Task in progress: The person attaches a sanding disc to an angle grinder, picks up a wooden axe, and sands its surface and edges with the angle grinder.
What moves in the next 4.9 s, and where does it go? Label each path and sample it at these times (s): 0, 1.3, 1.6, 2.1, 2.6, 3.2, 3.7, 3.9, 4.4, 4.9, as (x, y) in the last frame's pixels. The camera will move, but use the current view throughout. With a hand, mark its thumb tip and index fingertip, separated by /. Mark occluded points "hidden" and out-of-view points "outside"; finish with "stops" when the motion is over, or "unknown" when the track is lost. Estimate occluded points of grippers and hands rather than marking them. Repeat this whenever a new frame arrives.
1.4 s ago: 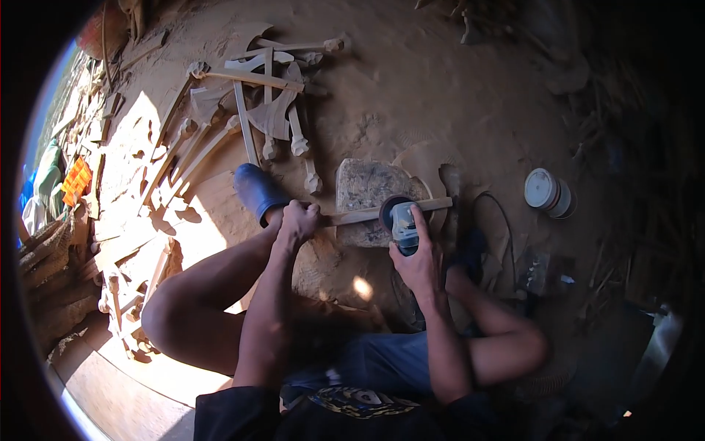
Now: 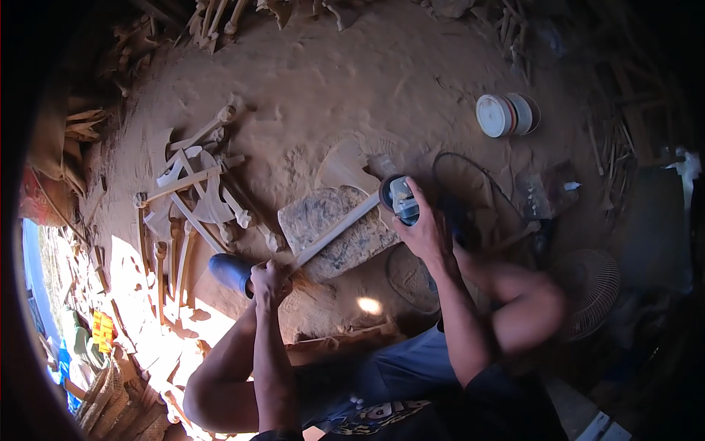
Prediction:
angle grinder with sanding disc: (409, 212) (482, 211) (494, 213) (484, 216) (486, 216) (458, 222) (404, 239) (368, 246) (347, 247) (342, 239)
wooden axe with knobbed handle: (343, 225) (351, 220) (353, 220) (348, 223) (314, 234) (319, 252) (327, 251) (322, 254) stops
left hand: (276, 261)/(278, 270) (360, 226)/(352, 216) (358, 216)/(357, 236) (360, 234)/(349, 227) (329, 232)/(315, 238) (327, 263)/(316, 262) (344, 271)/(335, 272) stops
right hand: (397, 219)/(410, 177) (465, 208)/(497, 179) (478, 208)/(512, 182) (468, 211)/(505, 182) (471, 212)/(506, 182) (439, 221)/(474, 182) (382, 248)/(405, 195) (356, 259)/(367, 206) (334, 262)/(345, 208) (329, 251)/(339, 197)

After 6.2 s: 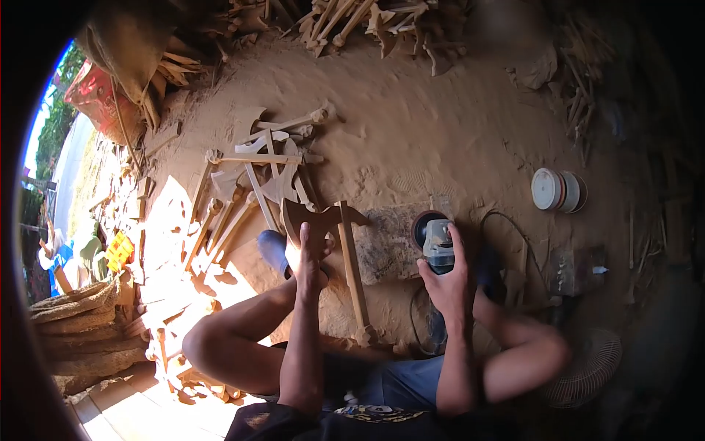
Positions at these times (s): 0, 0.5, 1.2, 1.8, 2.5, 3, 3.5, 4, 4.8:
angle grinder with sanding disc: (439, 257) (463, 258) (430, 259) (425, 255) (422, 261) (445, 260) (423, 276) (410, 281) (399, 261)
wooden axe with knobbed handle: (348, 254) (352, 232) (351, 246) (353, 246) (353, 242) (357, 234) (352, 227) (352, 231) (351, 224)
left hand: (307, 226)/(310, 222) (367, 216)/(361, 210) (381, 245)/(372, 237) (382, 249)/(370, 240) (383, 241)/(375, 232) (390, 225)/(380, 211) (355, 231)/(353, 226) (359, 235)/(355, 229) (361, 232)/(353, 231)
right hand: (424, 260)/(451, 223) (446, 265)/(469, 223) (417, 268)/(436, 226) (412, 266)/(430, 225) (409, 269)/(429, 227) (429, 266)/(453, 229) (412, 284)/(428, 242) (400, 292)/(413, 246) (388, 270)/(399, 226)

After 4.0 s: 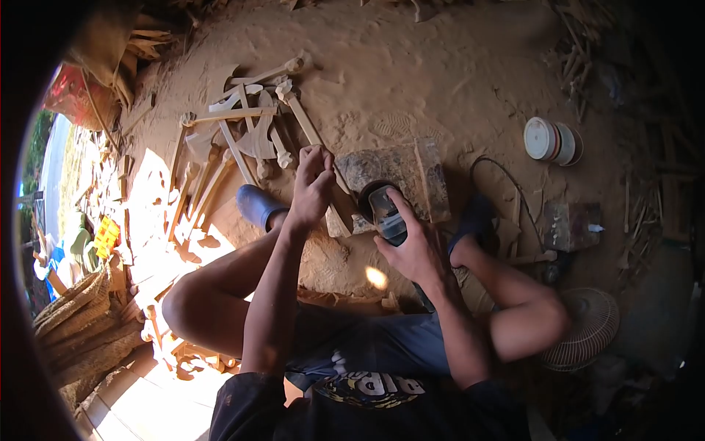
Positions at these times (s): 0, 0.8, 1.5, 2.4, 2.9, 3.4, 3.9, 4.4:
angle grinder with sanding disc: (392, 226) (378, 204) (437, 218) (478, 220) (470, 221) (448, 232) (423, 232) (427, 232)
wooden axe with knobbed handle: (325, 173) (323, 165) (331, 170) (324, 197) (360, 176) (388, 169) stops
left hand: (333, 177)/(328, 171) (334, 173)/(326, 173) (352, 138)/(335, 147) (313, 169)/(308, 167) (359, 135)/(358, 142) (390, 130)/(385, 141) stops
right hand: (381, 238)/(393, 187) (367, 214)/(377, 165) (420, 225)/(445, 177) (458, 221)/(492, 181) (452, 228)/(480, 186) (436, 239)/(456, 203) (413, 243)/(429, 205) (416, 241)/(432, 203)

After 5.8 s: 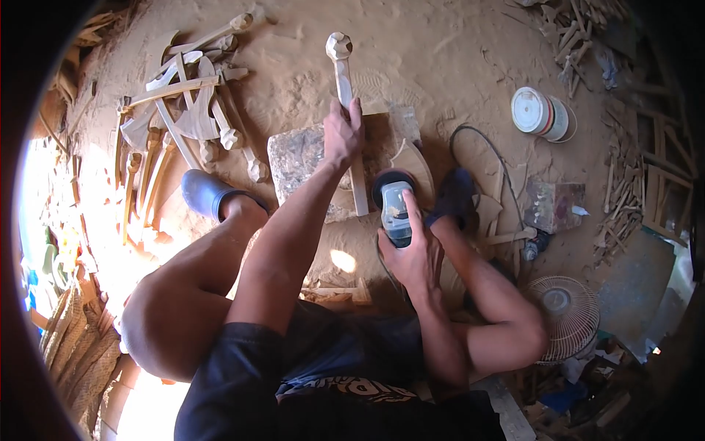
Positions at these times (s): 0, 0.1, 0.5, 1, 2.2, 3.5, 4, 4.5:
angle grinder with sanding disc: (399, 226) (404, 221) (449, 205) (433, 183) (469, 237) (417, 111) (448, 102) (468, 107)
left hand: (357, 100)/(349, 112) (357, 100)/(350, 113) (357, 100)/(349, 112) (356, 99)/(349, 112) (323, 103)/(324, 112) (369, 163)/(375, 146) stops
right hand: (384, 233)/(409, 192) (389, 229)/(414, 187) (430, 206)/(463, 173) (415, 187)/(449, 152) (453, 233)/(495, 215) (387, 99)/(387, 61) (421, 78)/(429, 51) (445, 79)/(459, 54)

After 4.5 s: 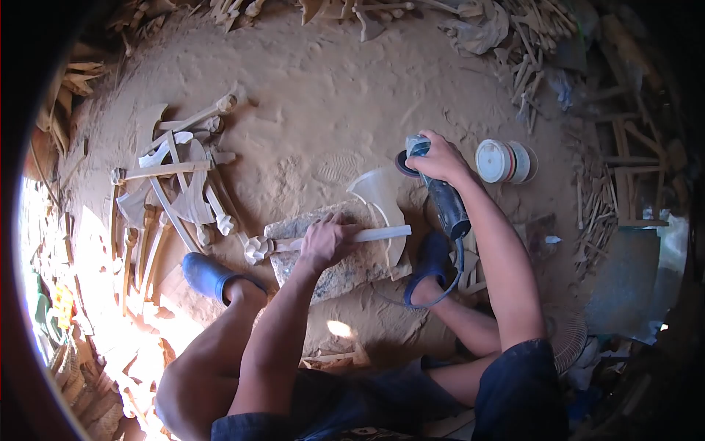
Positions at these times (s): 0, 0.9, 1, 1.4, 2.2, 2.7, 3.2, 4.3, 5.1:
angle grinder with sanding disc: (436, 184) (427, 185) (417, 189) (401, 198) (500, 205) (538, 257) (437, 269) (413, 267) (427, 259)
wooden axe with knobbed handle: (347, 237) (347, 238) (346, 238) (345, 238) (348, 237) (341, 200) (336, 206) (347, 204) (348, 201)
left hand: (357, 246)/(361, 228) (356, 245)/(361, 229) (355, 246)/(360, 228) (355, 246)/(359, 230) (359, 247)/(358, 230) (352, 208)/(337, 188) (340, 213)/(339, 198) (355, 207)/(349, 195) (355, 206)/(350, 191)
right hand: (414, 164)/(424, 134) (401, 164)/(412, 144) (390, 167)/(400, 141) (369, 182)/(373, 147) (485, 203)/(507, 167) (531, 252)/(561, 224) (422, 279)/(444, 240) (401, 274)/(415, 237) (413, 264)/(434, 229)

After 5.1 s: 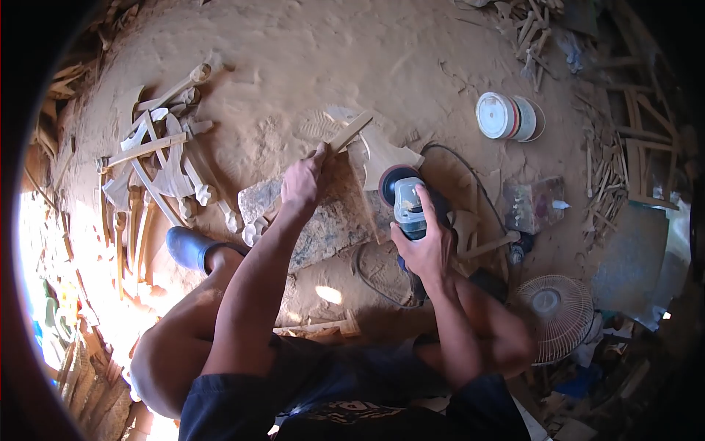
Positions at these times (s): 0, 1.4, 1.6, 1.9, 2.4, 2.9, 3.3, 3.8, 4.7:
angle grinder with sanding disc: (412, 220) (422, 212) (441, 199) (464, 176) (431, 227) (386, 262) (437, 247) (406, 249) (416, 227)
wooden axe with knobbed handle: (325, 158) (329, 154) (328, 154) (328, 153) (334, 182) stops
left hand: (332, 163)/(327, 147) (333, 157)/(329, 149) (333, 159)/(328, 148) (333, 157)/(327, 147) (331, 188)/(332, 168) (332, 196)/(334, 175) (333, 192)/(334, 174) stops
right hand: (396, 226)/(420, 185) (407, 218)/(430, 176) (425, 203)/(448, 165) (450, 174)/(472, 142) (417, 237)/(439, 192) (375, 273)/(392, 232) (421, 248)/(450, 215) (393, 258)/(415, 217) (402, 235)/(430, 197)

